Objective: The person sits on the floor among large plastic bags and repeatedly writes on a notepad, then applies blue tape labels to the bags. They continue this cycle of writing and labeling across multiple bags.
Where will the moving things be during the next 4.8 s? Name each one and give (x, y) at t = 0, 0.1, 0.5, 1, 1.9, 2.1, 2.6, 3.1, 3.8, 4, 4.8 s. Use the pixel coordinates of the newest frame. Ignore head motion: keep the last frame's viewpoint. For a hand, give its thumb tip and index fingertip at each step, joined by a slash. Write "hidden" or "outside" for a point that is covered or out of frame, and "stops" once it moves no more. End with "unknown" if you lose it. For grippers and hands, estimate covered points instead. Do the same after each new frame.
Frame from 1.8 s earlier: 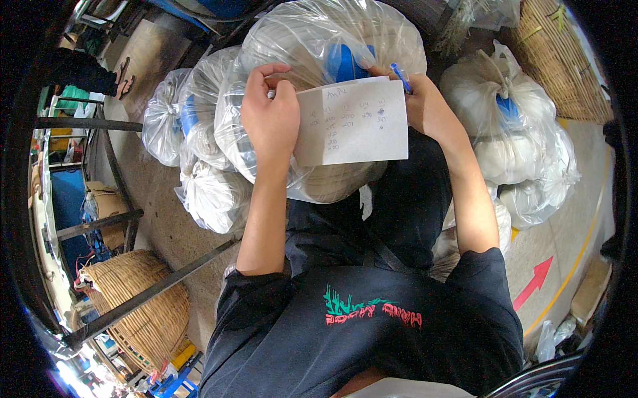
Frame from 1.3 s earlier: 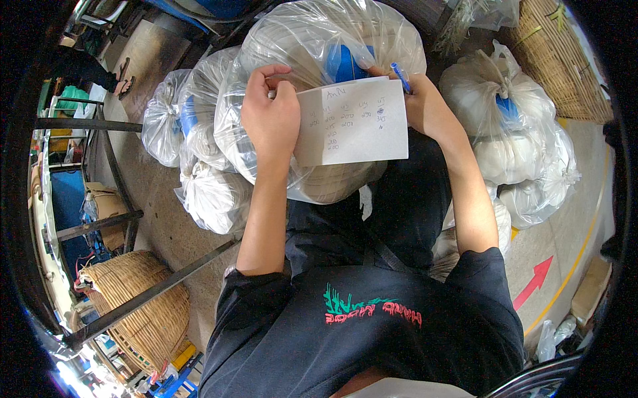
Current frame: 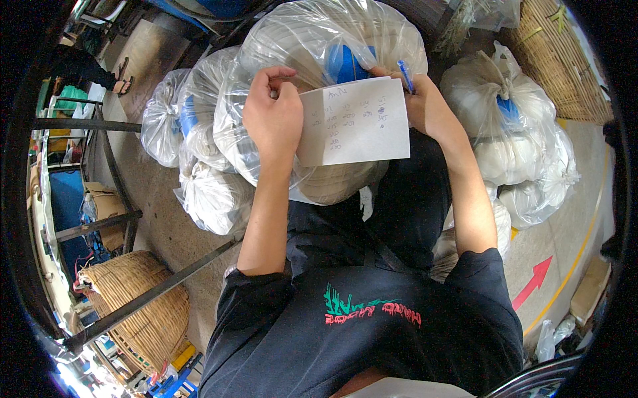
folded white paper notes: (354, 121) (354, 121) (355, 120) (352, 119) (401, 159) (415, 171) (418, 165) (418, 163) (418, 164) (416, 163) (411, 172)
blue ballpoint pen: (406, 77) (406, 77) (406, 77) (404, 62) (472, 147) (465, 156) (446, 221) (433, 225) (436, 220) (440, 220) (487, 186)
left hand: (283, 86)/(288, 73) (283, 87)/(288, 74) (284, 85)/(289, 74) (284, 87)/(287, 77) (331, 113)/(341, 96) (391, 144)/(398, 122) (398, 162)/(396, 137) (399, 160)/(399, 137) (400, 159)/(400, 137) (400, 161)/(397, 139) (359, 133)/(395, 120)
right hand: (381, 84)/(367, 73) (382, 85)/(369, 75) (386, 86)/(370, 77) (382, 82)/(364, 71) (442, 131)/(429, 144) (454, 148)/(452, 155) (444, 184)/(431, 196) (425, 186)/(419, 193) (426, 181)/(427, 194) (432, 184)/(426, 196) (461, 155)/(478, 147)

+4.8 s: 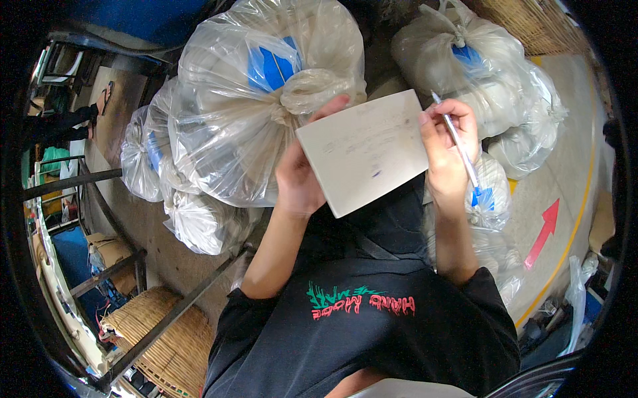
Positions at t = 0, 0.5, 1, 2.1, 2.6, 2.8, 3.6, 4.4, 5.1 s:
folded white paper notes: (365, 151) (412, 147) (387, 144) (382, 143) (380, 134) (383, 136) (383, 134) (370, 149) (407, 137)
blue ballpoint pen: (458, 144) (483, 149) (427, 185) (422, 180) (397, 167) (405, 170) (405, 168) (397, 183) (529, 193)
left hand: (295, 127)/(336, 101) (370, 141)/(349, 108) (360, 143)/(345, 130) (358, 143)/(344, 127) (346, 142)/(352, 128) (280, 93)/(273, 63) (277, 91)/(293, 53) (346, 168)/(366, 162) (320, 159)/(336, 151)
right hand: (419, 118)/(436, 104) (478, 112)/(468, 102) (405, 145)/(402, 160) (405, 134)/(405, 152) (363, 163)/(383, 125) (379, 161)/(387, 134) (381, 156)/(388, 132) (354, 196)/(383, 144) (549, 183)/(548, 148)

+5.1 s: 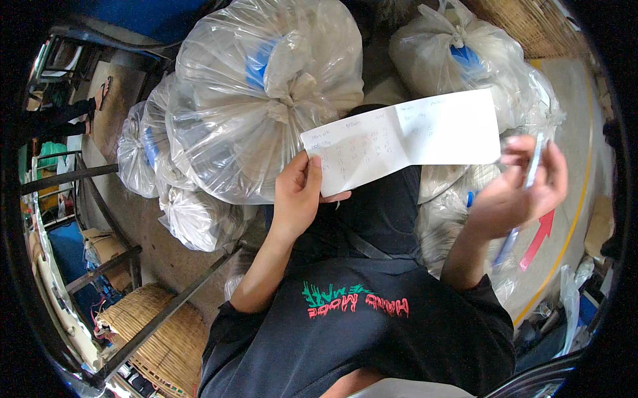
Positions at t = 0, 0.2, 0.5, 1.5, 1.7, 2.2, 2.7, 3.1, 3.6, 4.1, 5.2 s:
folded white paper notes: (402, 136) (404, 133) (409, 134) (415, 135) (399, 123) (376, 121) (378, 84) (396, 108) (451, 201) (430, 204) (442, 258)
blue ballpoint pen: (524, 194) (422, 226) (416, 181) (419, 189) (467, 177) (402, 162) (417, 96) (438, 122) (488, 200) (468, 189) (473, 266)
large clear plastic bag with blue label: (262, 99) (262, 99) (262, 99) (262, 99) (262, 99) (262, 99) (258, 89) (280, 83) (288, 287) (236, 394) (297, 360)
left hand: (315, 157)/(331, 149) (318, 154)/(334, 147) (325, 147)/(340, 143) (327, 152)/(341, 147) (308, 148)/(323, 140) (324, 152)/(317, 123) (295, 79)/(263, 80) (303, 83)/(271, 111) (397, 293)/(364, 315) outside (271, 84)/(262, 88)
right hand: (544, 184)/(544, 150) (385, 189)/(391, 191) (406, 145)/(387, 165) (395, 144)/(388, 164) (423, 173)/(412, 180) (397, 139)/(395, 124) (397, 91)/(381, 95) (414, 115)/(411, 121) (463, 201)/(460, 210) (446, 195)/(458, 206) (456, 265)/(450, 272)

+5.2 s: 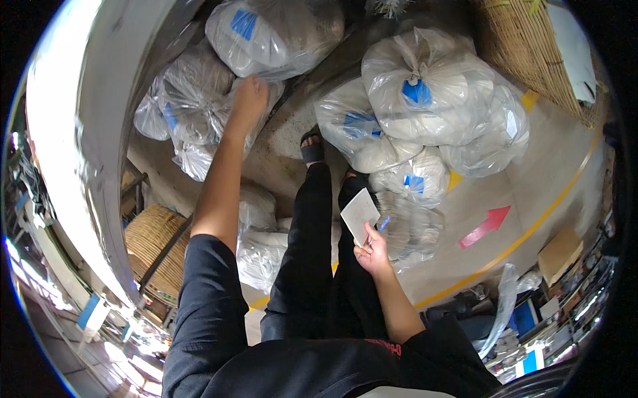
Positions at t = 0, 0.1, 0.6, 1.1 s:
folded white paper notes: (360, 215) (360, 213) (364, 201) (344, 202)
blue ballpoint pen: (380, 228) (379, 227) (375, 222) (356, 224)
knotted clear plastic bag with blue label: (275, 35) (275, 35) (280, 23) (283, 25)
left hand: (263, 84)/(257, 79) (264, 57)/(254, 51) (286, 11)/outside (255, 35)/(249, 30)
right hand: (369, 223)/(363, 226) (368, 221)/(361, 223) (368, 212)/(360, 211) (351, 212)/(344, 212)

